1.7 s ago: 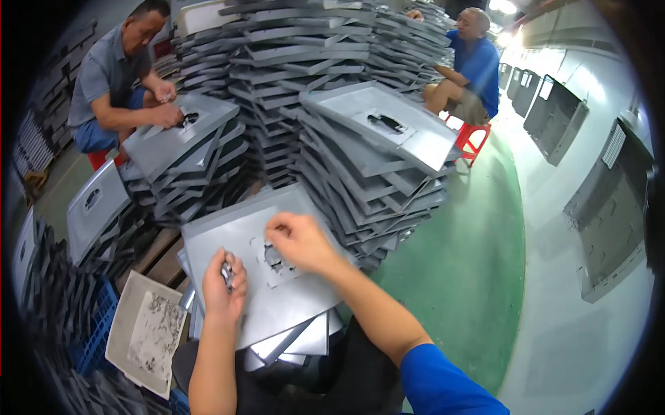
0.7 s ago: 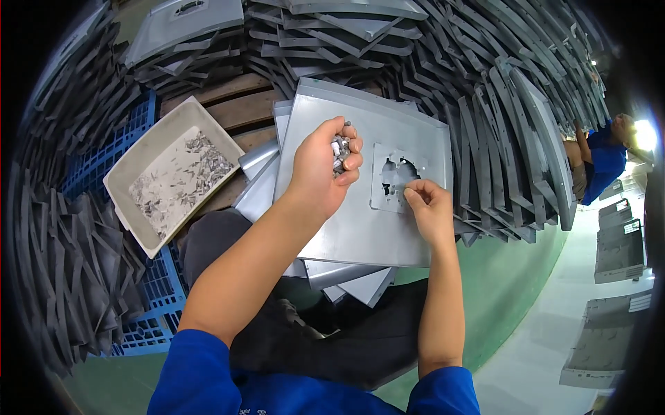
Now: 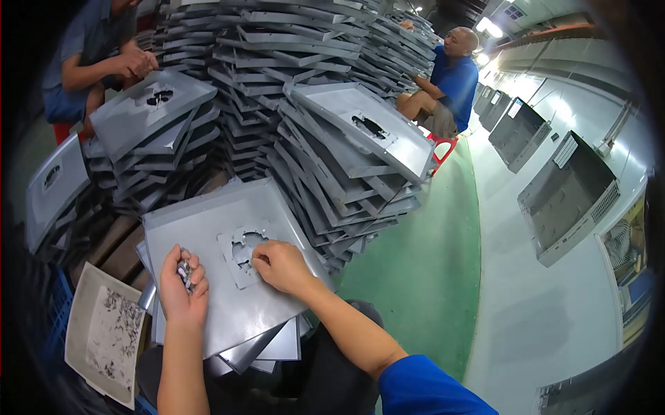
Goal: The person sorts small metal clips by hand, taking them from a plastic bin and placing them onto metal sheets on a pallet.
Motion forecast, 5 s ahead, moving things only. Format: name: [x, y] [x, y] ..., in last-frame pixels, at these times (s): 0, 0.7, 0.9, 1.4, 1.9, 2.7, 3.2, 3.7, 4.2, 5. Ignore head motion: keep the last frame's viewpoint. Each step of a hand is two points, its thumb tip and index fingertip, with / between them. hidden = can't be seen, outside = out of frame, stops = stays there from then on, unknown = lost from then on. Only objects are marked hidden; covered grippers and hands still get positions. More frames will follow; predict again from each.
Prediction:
handful of small metal clips: [185, 275] [222, 294] [210, 265] [201, 266] [197, 273] [210, 279] [216, 274] [224, 267] [224, 270] [224, 273]
left hand: [176, 246]/[182, 257] [219, 264]/[226, 280] [202, 240]/[209, 257] [191, 244]/[197, 255] [187, 249]/[194, 259] [202, 260]/[213, 259] [201, 259]/[217, 251] [198, 254]/[225, 236] unknown
right hand: [256, 261]/[258, 258] [232, 275]/[230, 275] [268, 250]/[268, 249] [266, 267]/[266, 266] [255, 271]/[260, 271] [221, 287]/[218, 275] [242, 266]/[234, 253] [247, 268]/[241, 257] [248, 274]/[241, 263] [238, 281]/[232, 273]

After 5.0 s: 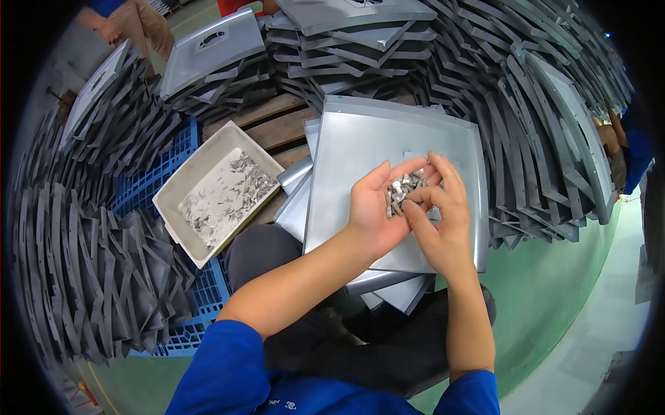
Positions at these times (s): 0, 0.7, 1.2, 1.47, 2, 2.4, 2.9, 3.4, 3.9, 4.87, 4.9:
handful of small metal clips: [403, 191] [412, 210] [398, 193] [366, 168] [377, 174] [375, 175] [403, 178] [429, 181] [453, 184] [495, 197] [496, 196]
left hand: [387, 162]/[426, 158] [429, 183]/[428, 197] [416, 167]/[410, 183] [372, 135]/[374, 149] [383, 142]/[385, 154] [381, 144]/[383, 156] [418, 158]/[419, 181] [498, 200]/[492, 196] [492, 145]/[499, 133] [316, 215]/[314, 213] [319, 214]/[318, 214]
right hand: [415, 207]/[415, 196] [438, 194]/[436, 188] [477, 196]/[475, 194] [469, 205]/[470, 206] [464, 204]/[466, 204] [459, 203]/[463, 203] [442, 172]/[400, 161] [470, 174]/[458, 151] [475, 168]/[463, 151] [504, 173]/[501, 174] [504, 174]/[502, 176]

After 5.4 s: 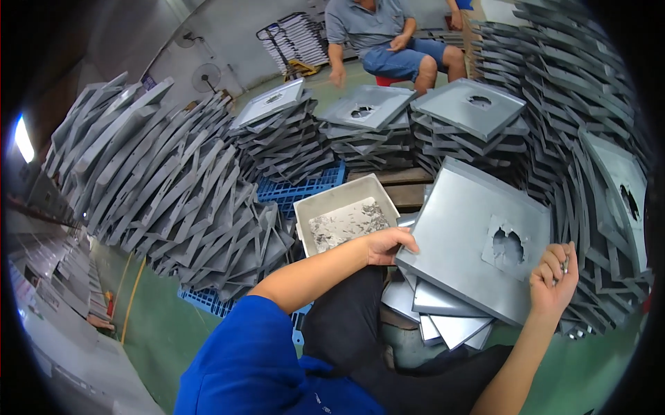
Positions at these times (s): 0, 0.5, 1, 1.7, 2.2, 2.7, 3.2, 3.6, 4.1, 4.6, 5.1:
handful of small metal clips: [562, 268] [581, 277] [574, 272] [564, 267] [563, 266] [558, 266] [553, 266] [551, 268] [524, 253] [503, 249] [482, 244]
gray metal sheet with cutout: [480, 241] [480, 233] [407, 180] [338, 126] [343, 105] [346, 104] [358, 103] [358, 101] [357, 113] stops
left hand: [416, 248]/[430, 238] [419, 241]/[440, 225] [345, 229]/[364, 206] [321, 184]/[322, 173] [358, 135]/[350, 129] [378, 116]/[367, 117] [392, 112]/[400, 120] [391, 121]/[396, 130] [485, 227]/[494, 233] [455, 229]/[472, 235] [422, 217]/[437, 218]
right hand: [572, 246]/[568, 253] [594, 248]/[588, 268] [605, 258]/[598, 275] [572, 244]/[569, 259] [568, 248]/[566, 261] [558, 247]/[555, 261] [558, 248]/[556, 264] [557, 248]/[551, 259] [533, 235]/[527, 245] [445, 232]/[446, 236] [446, 234]/[456, 234]

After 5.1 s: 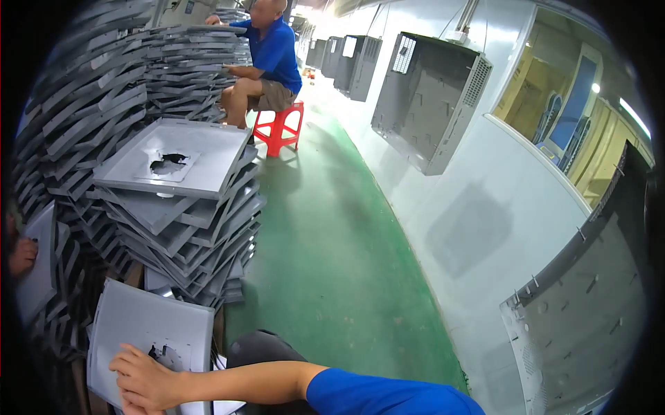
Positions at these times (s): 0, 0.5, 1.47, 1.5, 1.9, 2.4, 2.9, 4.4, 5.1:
handful of small metal clips: [139, 360] [134, 382] [155, 379] [156, 378] [108, 398] [112, 389] [114, 389] [158, 383] [158, 368]
left hand: [115, 394]/[115, 380] [115, 383]/[114, 358] [133, 368]/[138, 344] [134, 367]/[138, 345] [91, 394]/[88, 380] [95, 387]/[95, 374] [97, 386]/[97, 374] [140, 373]/[146, 347] [148, 334]/[155, 325]
right hand: [130, 398]/[129, 387] [138, 361]/[132, 356] [153, 371]/[140, 366] [152, 371]/[140, 366] [159, 344]/[158, 341] [166, 355]/[163, 352] [166, 356]/[162, 354] [158, 378]/[145, 373] [160, 345]/[153, 342]

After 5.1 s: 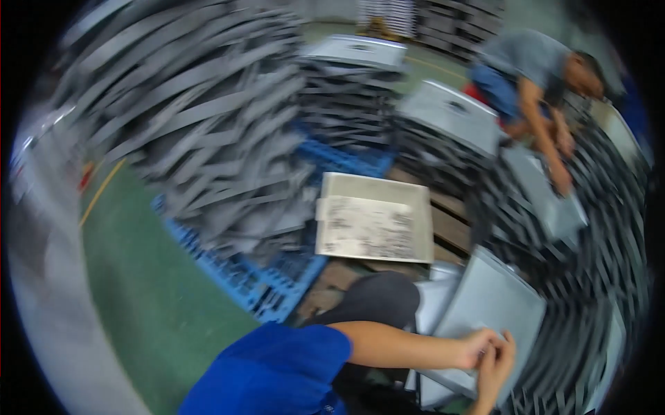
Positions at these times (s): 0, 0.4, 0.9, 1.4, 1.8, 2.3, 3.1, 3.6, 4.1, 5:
handful of small metal clips: [475, 340] [480, 342] [487, 338] [489, 307] [466, 279] [469, 295] [474, 310] [472, 329] [469, 333] [470, 316]
left hand: [499, 338]/[502, 346] [494, 328]/[489, 337] [502, 327]/[498, 334] [502, 296]/[496, 301] [479, 261]/[480, 268] [480, 274]/[481, 284] [481, 287]/[494, 299] [482, 310]/[495, 322] [480, 319]/[488, 330] [480, 301]/[489, 308]
right hand: [491, 350]/[494, 343] [499, 327]/[497, 326] [504, 326]/[500, 327] [527, 353]/[526, 351] [496, 352]/[495, 351] [477, 337]/[479, 335] [481, 339]/[486, 335] [470, 341]/[477, 332] [472, 340]/[476, 334] [499, 350]/[501, 347]

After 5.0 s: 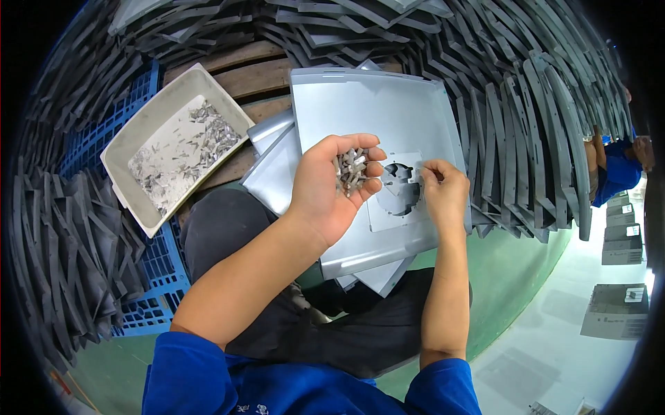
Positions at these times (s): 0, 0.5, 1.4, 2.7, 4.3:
handful of small metal clips: [351, 169] [351, 170] [347, 176] [372, 173] [362, 172]
left hand: [351, 141]/[372, 142] [351, 141]/[372, 142] [348, 150]/[365, 151] [357, 141]/[401, 139] [357, 144]/[384, 151]
right hand: [428, 171]/[429, 166] [429, 173]/[428, 167] [417, 177]/[417, 174] [379, 203]/[378, 191] [441, 183]/[443, 174]

